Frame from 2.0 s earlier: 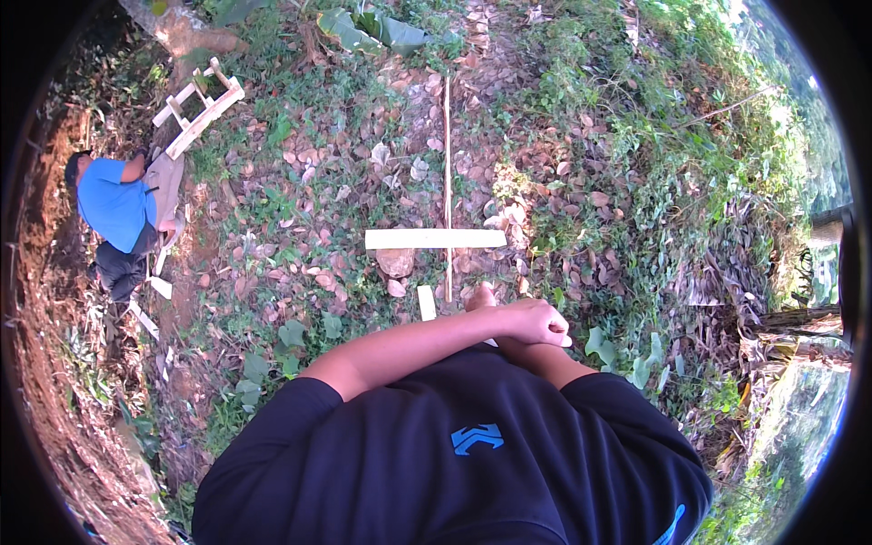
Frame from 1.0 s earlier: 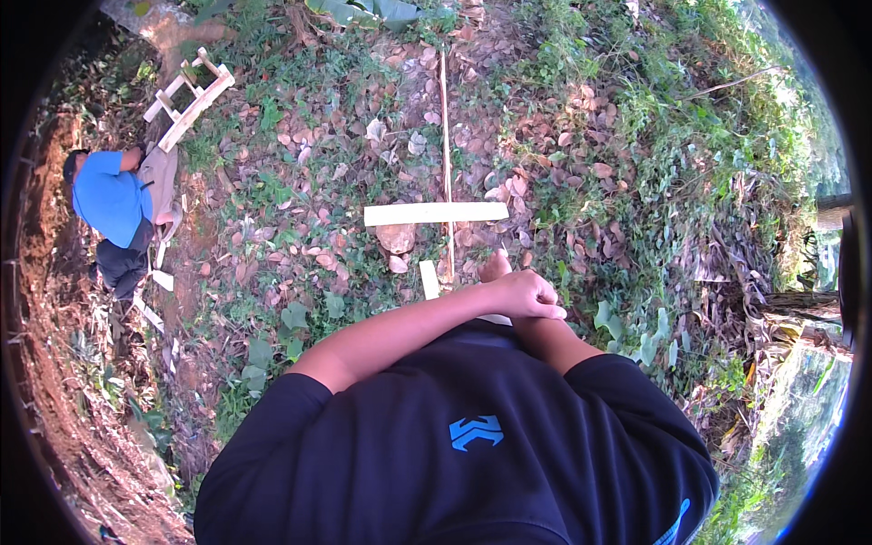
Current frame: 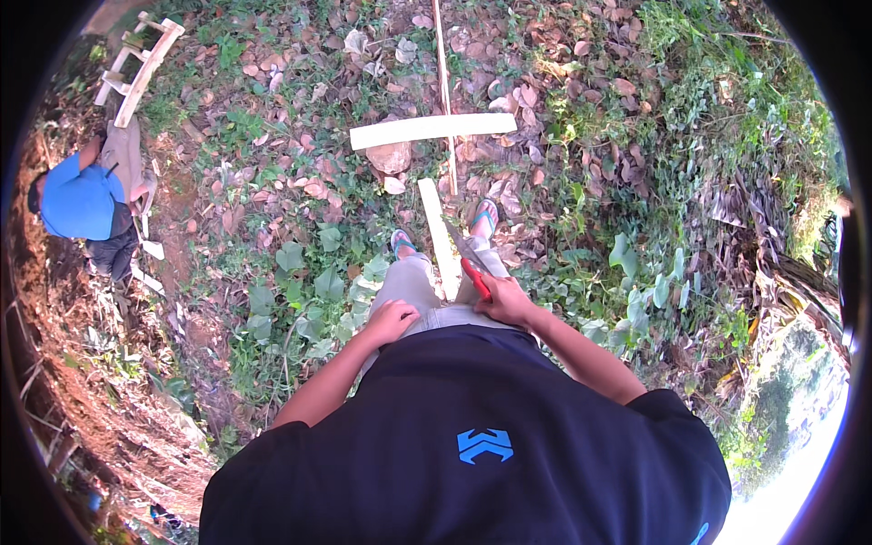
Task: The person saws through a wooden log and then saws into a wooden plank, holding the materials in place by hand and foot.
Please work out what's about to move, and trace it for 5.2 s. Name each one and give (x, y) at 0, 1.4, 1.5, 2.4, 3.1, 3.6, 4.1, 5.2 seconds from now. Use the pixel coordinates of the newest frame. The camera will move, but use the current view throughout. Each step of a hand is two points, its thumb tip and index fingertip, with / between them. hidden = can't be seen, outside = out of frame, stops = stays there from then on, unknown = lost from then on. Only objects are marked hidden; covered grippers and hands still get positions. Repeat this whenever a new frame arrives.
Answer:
hand saw with red handle: (467, 264) (413, 300) (430, 260) (448, 95) (440, 111) (438, 103) (444, 110) (441, 101)
left hand: (417, 315)/(416, 315) (341, 254)/(341, 259) (343, 212)/(343, 214) (372, 123)/(370, 116) (367, 144)/(364, 138) (367, 144)/(365, 137) (368, 144)/(365, 138) (338, 137)/(337, 134)
right hand: (476, 312)/(482, 287) (423, 342)/(425, 332) (438, 299)/(439, 291) (462, 132)/(459, 113) (456, 151)/(451, 128) (454, 144)/(449, 122) (454, 151)/(451, 129) (453, 142)/(446, 126)

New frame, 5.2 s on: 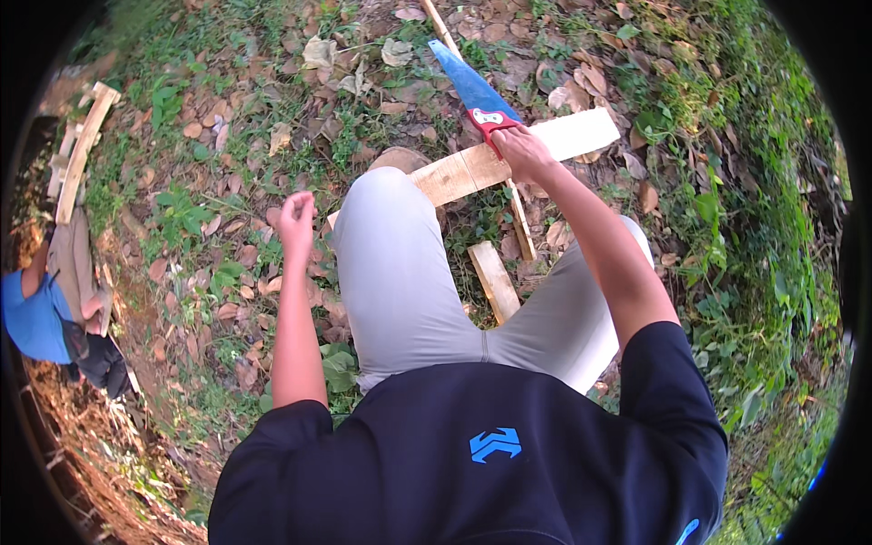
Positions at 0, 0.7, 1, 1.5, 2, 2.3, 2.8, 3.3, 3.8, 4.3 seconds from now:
hand saw with red handle: (481, 101) (509, 105) (486, 110) (488, 110) (502, 120) (499, 117) (506, 115) (493, 203) (485, 218) (465, 169)
wide pale wooden plank: (474, 168) (489, 167) (482, 172) (476, 167) (472, 174) (477, 171) (484, 169) (494, 163) (503, 172) (502, 169)
left hand: (316, 198)/(315, 193) (446, 154)/(448, 138) (436, 155)/(437, 139) (347, 147)/(350, 145) (363, 202)/(362, 196) (364, 205)/(362, 200) (337, 197)/(337, 194) (451, 207)/(437, 155) stops
right hand: (516, 171)/(500, 143) (530, 180)/(521, 146) (519, 178)/(506, 150) (517, 176)/(506, 149) (528, 188)/(515, 159) (526, 175)/(510, 150) (508, 190)/(515, 159) (499, 261)/(505, 267) (491, 272)/(497, 281) (465, 204)/(471, 222)

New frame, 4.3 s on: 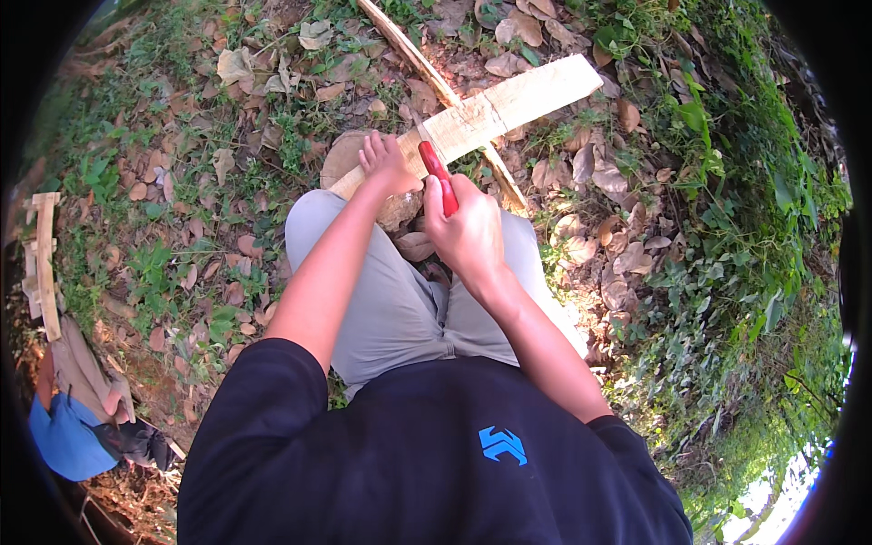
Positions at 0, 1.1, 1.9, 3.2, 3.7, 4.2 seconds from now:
hand saw with red handle: (425, 144) (459, 175) (455, 162) (450, 156) (449, 165) (453, 165)
wide pale wooden plank: (465, 125) (470, 141) (432, 144) (441, 123) (440, 130) (438, 136)
left hand: (418, 185)/(386, 134) (313, 153)/(304, 137) (322, 188)/(313, 191) (325, 191)/(320, 202) (331, 190)/(319, 173) (350, 180)/(329, 156)
right hand: (436, 184)/(449, 200) (475, 214)/(480, 228) (482, 204)/(486, 221) (481, 200)/(492, 217) (479, 209)/(487, 225) (479, 209)/(487, 223)

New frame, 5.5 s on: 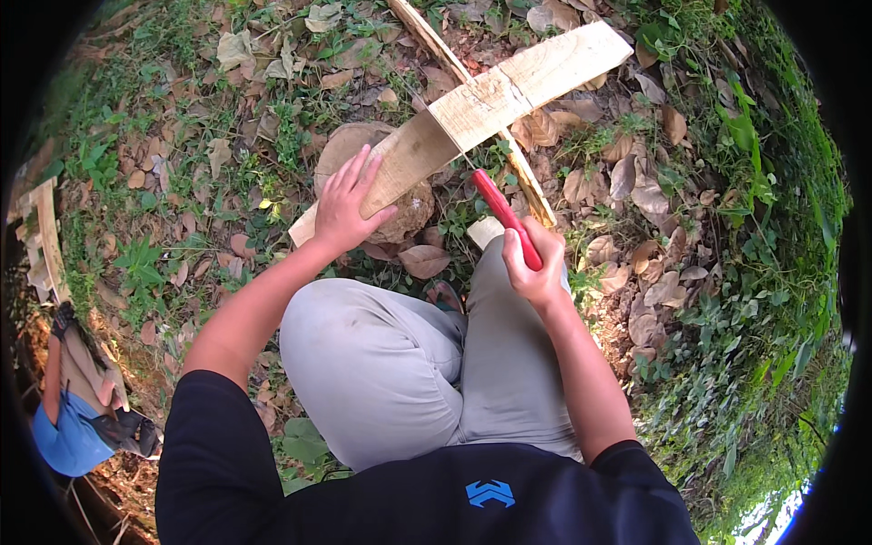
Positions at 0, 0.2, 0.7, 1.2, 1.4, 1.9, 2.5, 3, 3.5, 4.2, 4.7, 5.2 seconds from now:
hand saw with red handle: (474, 170) (467, 165) (478, 158) (462, 155) (451, 149) (462, 144) (462, 147) (472, 132) (442, 144) (439, 121) (423, 99) (446, 95)
wide pale wooden plank: (462, 117) (457, 117) (459, 117) (458, 117) (451, 112) (453, 115) (444, 138) (412, 144) (411, 139) (444, 111) (446, 139) (449, 135)
left hand: (393, 210)/(379, 155) (389, 209)/(379, 156) (387, 210)/(382, 157) (385, 208)/(380, 157) (385, 209)/(379, 157) (391, 208)/(381, 157) (370, 189)/(359, 159) (316, 238)/(309, 221) (339, 483)/(332, 466) (389, 188)/(374, 152) (419, 182)/(397, 134) (431, 187)/(396, 135)
right hand: (506, 228)/(514, 246) (504, 224)/(513, 242) (512, 221)/(521, 239) (497, 213)/(505, 233) (489, 207)/(498, 226) (501, 202)/(514, 221) (498, 224)/(514, 234) (506, 186)/(505, 192) (472, 191)/(487, 203) (467, 172)/(489, 187) (457, 127)/(480, 160) (506, 107)/(526, 137)

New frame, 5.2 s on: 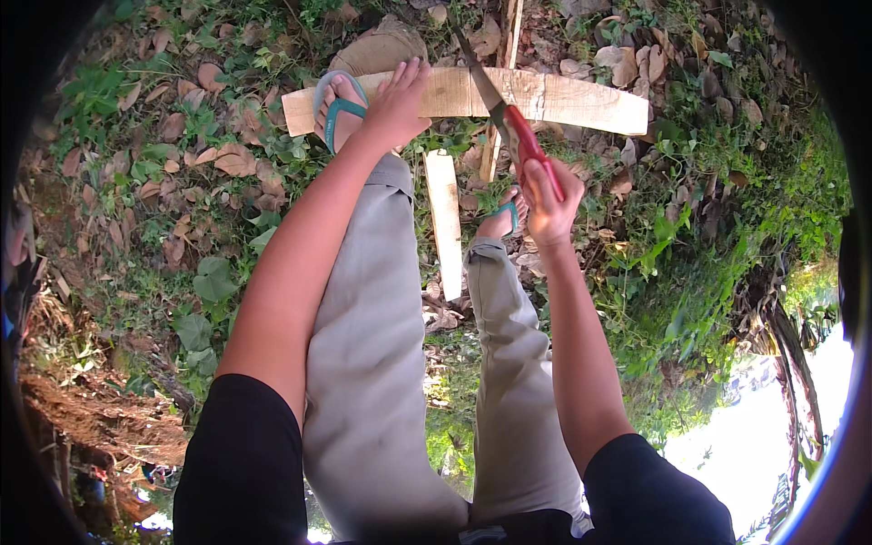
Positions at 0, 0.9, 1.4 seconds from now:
hand saw with red handle: (501, 109) (510, 34) (486, 41)
left hand: (424, 118)/(425, 62) (392, 153)/(395, 131) (292, 253)/(289, 236)
right hand: (530, 159)/(525, 177) (501, 119)/(510, 87) (494, 92)/(493, 87)

